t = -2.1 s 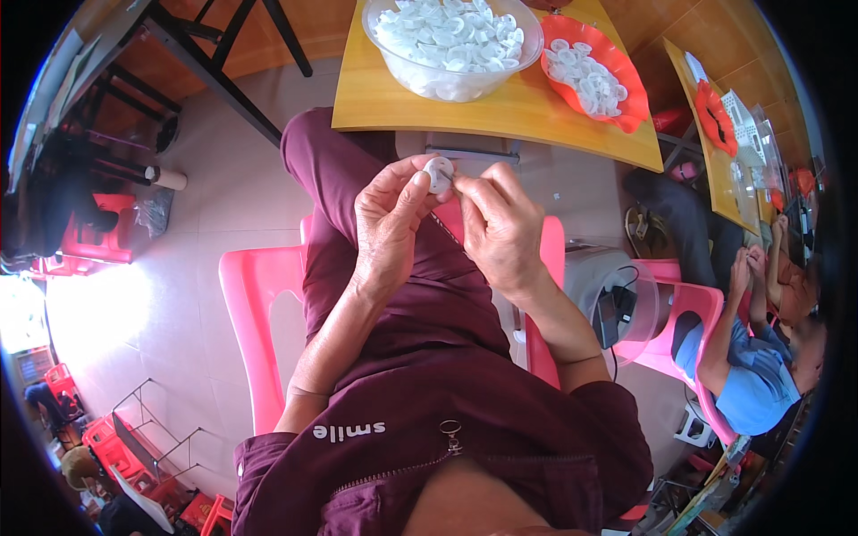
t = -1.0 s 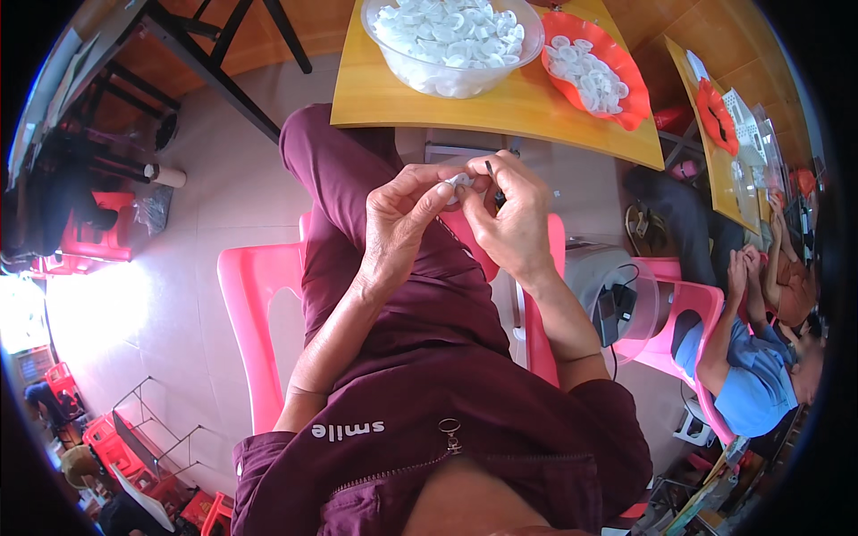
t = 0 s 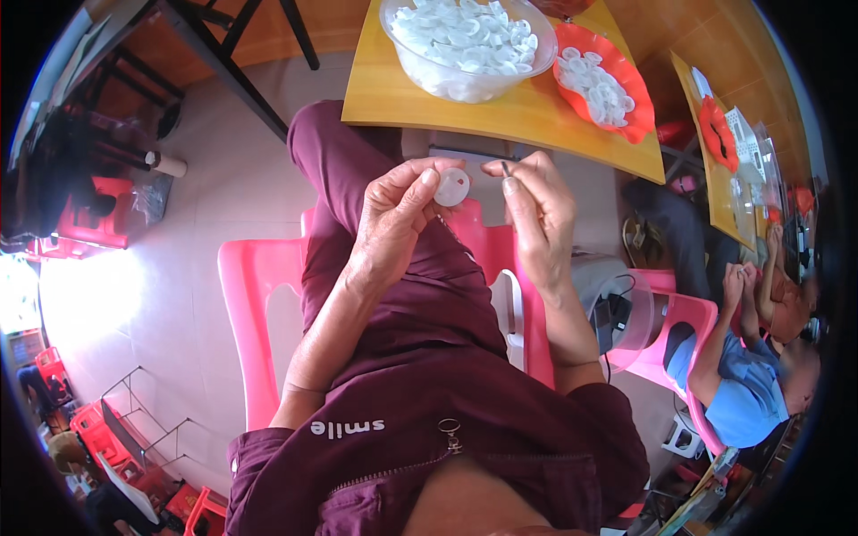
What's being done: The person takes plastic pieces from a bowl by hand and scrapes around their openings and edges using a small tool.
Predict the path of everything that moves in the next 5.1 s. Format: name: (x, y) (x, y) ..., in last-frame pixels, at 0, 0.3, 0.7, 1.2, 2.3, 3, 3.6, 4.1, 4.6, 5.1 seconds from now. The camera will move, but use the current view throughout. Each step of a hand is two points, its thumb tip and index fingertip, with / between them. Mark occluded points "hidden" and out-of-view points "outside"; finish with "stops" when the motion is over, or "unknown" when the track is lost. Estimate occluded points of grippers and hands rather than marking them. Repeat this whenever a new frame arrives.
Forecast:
round white plastic piece: (452, 186) (436, 188) (429, 195) hidden hidden (430, 193) (425, 190) (422, 193) (419, 193) (425, 189)
small yellow-handled scraping tool: (511, 180) (482, 208) (453, 199) (442, 206) hidden (446, 198) (440, 201) (433, 202) stops
left hand: (430, 172)/(456, 166) (418, 163)/(451, 174) (420, 160)/(445, 191) (426, 175)/(434, 186) (431, 175)/(423, 193) (416, 164)/(435, 190) (410, 165)/(430, 183) (411, 170)/(423, 188) stops
right hand: (504, 182)/(494, 172) (471, 201)/(474, 194) (468, 212)/(462, 199) (454, 217)/(454, 216) (449, 223)/(451, 224) (463, 212)/(457, 204) (455, 214)/(451, 206) (449, 214)/(445, 210) (440, 213)/(442, 215) (445, 209)/(444, 206)

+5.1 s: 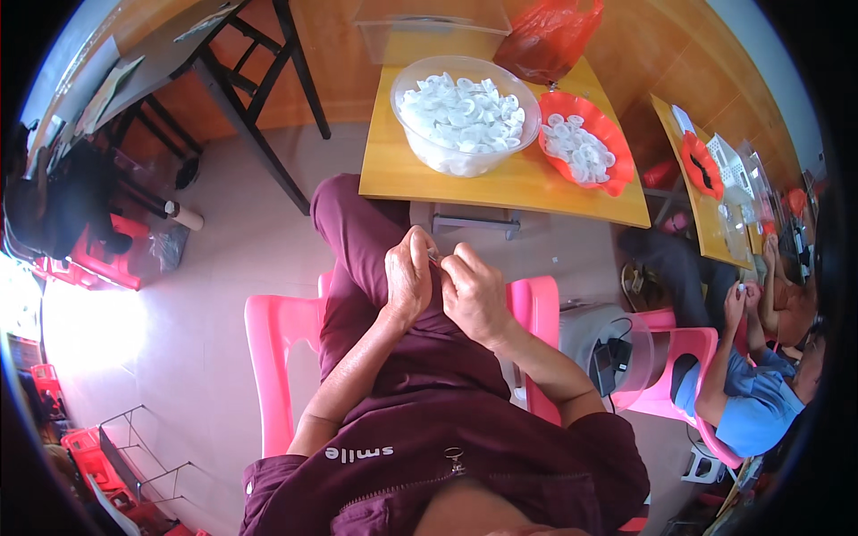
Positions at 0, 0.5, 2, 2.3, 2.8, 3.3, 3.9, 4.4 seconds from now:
round white plastic piece: (432, 255) hidden (544, 288) (544, 285) (533, 280) (502, 186) hidden hidden
small yellow-handled scraping tool: (438, 264) hidden (452, 237) (448, 239) (440, 241) (433, 250) (444, 238) (423, 257)
left hand: (423, 236)/(427, 249) (435, 241)/(428, 255) (517, 275)/(543, 265) (520, 281)/(545, 263) (507, 258)/(533, 258) (502, 171)/(505, 173) (526, 77)/(514, 70) (444, 98)/(457, 90)
right hand: (449, 271)/(448, 269) (455, 275)/(452, 274) (475, 260)/(462, 241) (458, 250)/(457, 240) (444, 253)/(455, 239) (439, 255)/(440, 253) (450, 243)/(451, 240) (424, 261)/(420, 266)

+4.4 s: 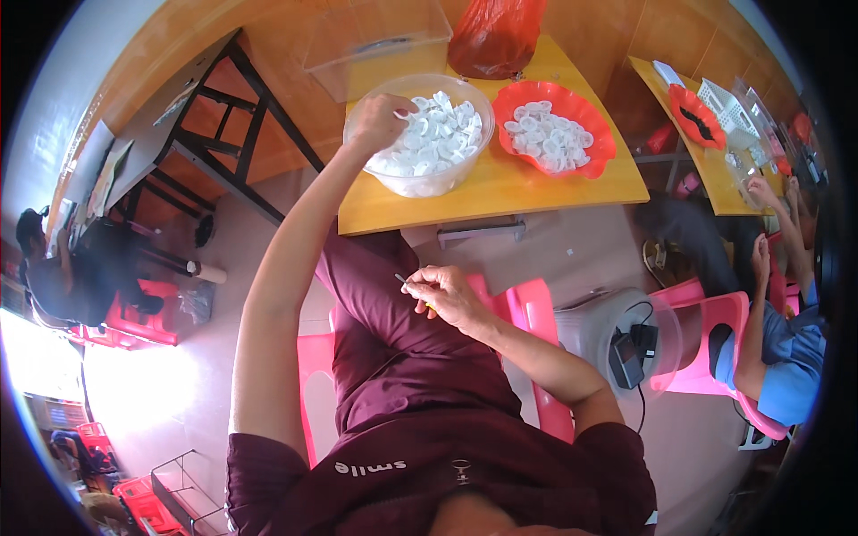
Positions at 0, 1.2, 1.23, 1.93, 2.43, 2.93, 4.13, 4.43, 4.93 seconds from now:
small yellow-handled scraping tool: (406, 283) (427, 261) (427, 261) (461, 285) (447, 289) (442, 292) (446, 298) (446, 299) (418, 285)
left hand: (400, 122)/(411, 111) (400, 280)/(395, 260) (401, 281)/(396, 262) (385, 288)/(407, 258) (384, 291)/(408, 263) (378, 284)/(407, 261) (409, 297)/(405, 258) stops
right hand: (407, 286)/(406, 291) (411, 271)/(411, 269) (411, 272)/(412, 271) (445, 268)/(427, 256) (433, 288)/(425, 275) (431, 287)/(418, 272) (441, 292)/(417, 275) stops

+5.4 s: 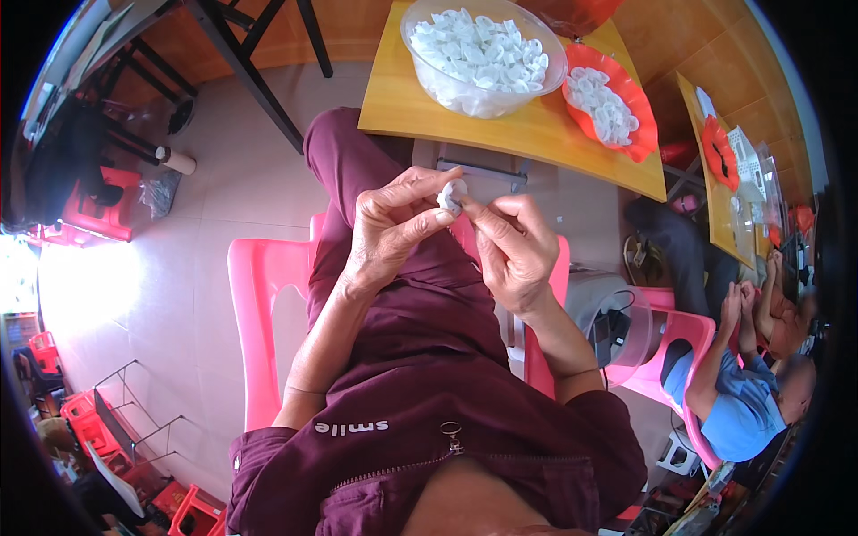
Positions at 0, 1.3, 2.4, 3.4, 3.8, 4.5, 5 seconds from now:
left hand: (454, 218)/(458, 173) (444, 206)/(453, 173) (451, 208)/(448, 171) (446, 208)/(442, 170) (446, 207)/(441, 172) (434, 195)/(442, 166) (431, 194)/(440, 168)

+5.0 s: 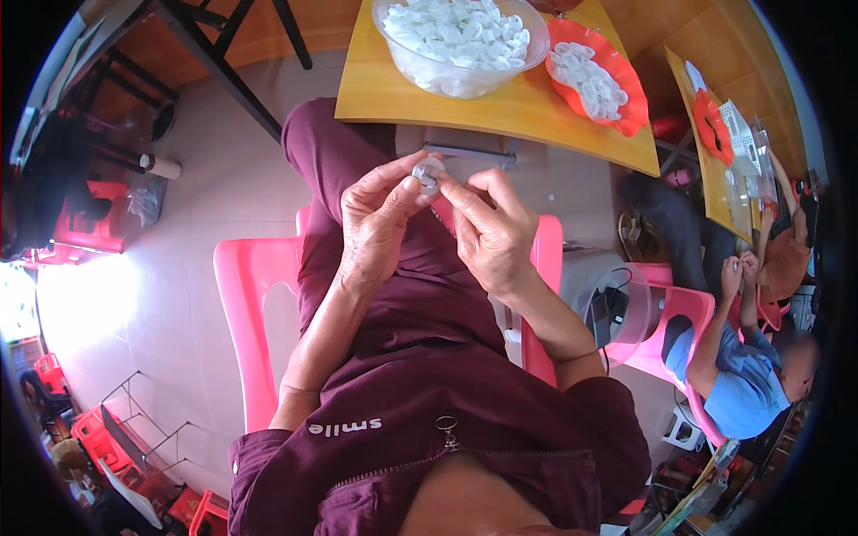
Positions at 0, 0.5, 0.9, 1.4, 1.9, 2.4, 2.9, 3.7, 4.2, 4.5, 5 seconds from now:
round white plastic piece: (429, 176) (434, 176) (431, 175) (430, 176) (428, 174) (422, 171) (424, 174) (438, 186) (446, 196) (445, 197) (439, 193)
small yellow-handled scraping tool: hidden hidden hidden hidden hidden hidden (472, 196) (488, 190) (471, 193) (470, 196) (484, 190)
left hand: (412, 180)/(421, 153) (418, 180)/(427, 155) (411, 173)/(428, 151) (412, 177)/(428, 153) (412, 173)/(429, 152) (401, 167)/(419, 150) (406, 169)/(425, 152) (417, 172)/(428, 165) (438, 184)/(436, 179) (438, 184)/(439, 184) (425, 176)/(439, 177)
right hand: (466, 199)/(445, 177) (473, 195)/(451, 169) (469, 199)/(448, 177) (465, 201)/(446, 179) (453, 199)/(443, 175) (456, 200)/(443, 172) (454, 200)/(442, 173) (460, 183)/(460, 166) (456, 192)/(457, 177) (455, 194)/(458, 181) (452, 195)/(451, 178)

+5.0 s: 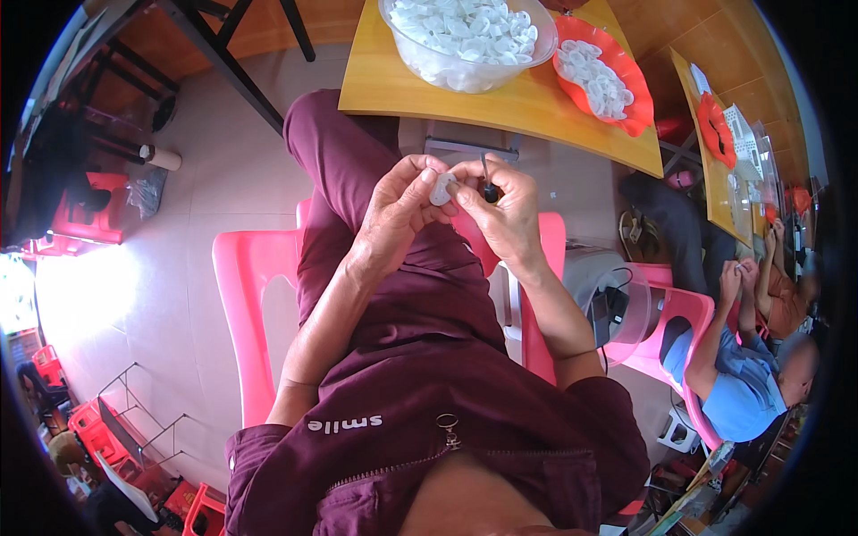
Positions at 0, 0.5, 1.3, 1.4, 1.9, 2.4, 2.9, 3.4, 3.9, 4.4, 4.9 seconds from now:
round white plastic piece: (442, 188) (415, 184) (412, 192) (410, 195) (396, 197) (401, 200) (405, 204) (407, 211) (404, 207) (409, 212) (407, 216)
small yellow-handled scraping tool: (488, 185) (468, 207) (447, 205) (445, 208) (424, 200) (451, 211) (421, 206) (512, 254) (432, 210) (425, 216) (423, 223)
left hand: (429, 170)/(442, 171) (400, 157)/(431, 166) (379, 158)/(421, 173) (374, 159)/(422, 178) (347, 167)/(413, 192) (354, 172)/(413, 194) (370, 169)/(411, 200) (378, 168)/(405, 208) (357, 167)/(416, 205) (377, 173)/(413, 209) (372, 181)/(412, 217)
right hand: (455, 189)/(455, 172) (452, 194)/(448, 174) (435, 200)/(439, 191) (433, 202)/(436, 195) (441, 210)/(433, 196) (439, 218)/(433, 204) (435, 216)/(436, 215) (434, 237)/(435, 239) (443, 217)/(439, 211) (442, 237)/(448, 239) (441, 242)/(442, 247)

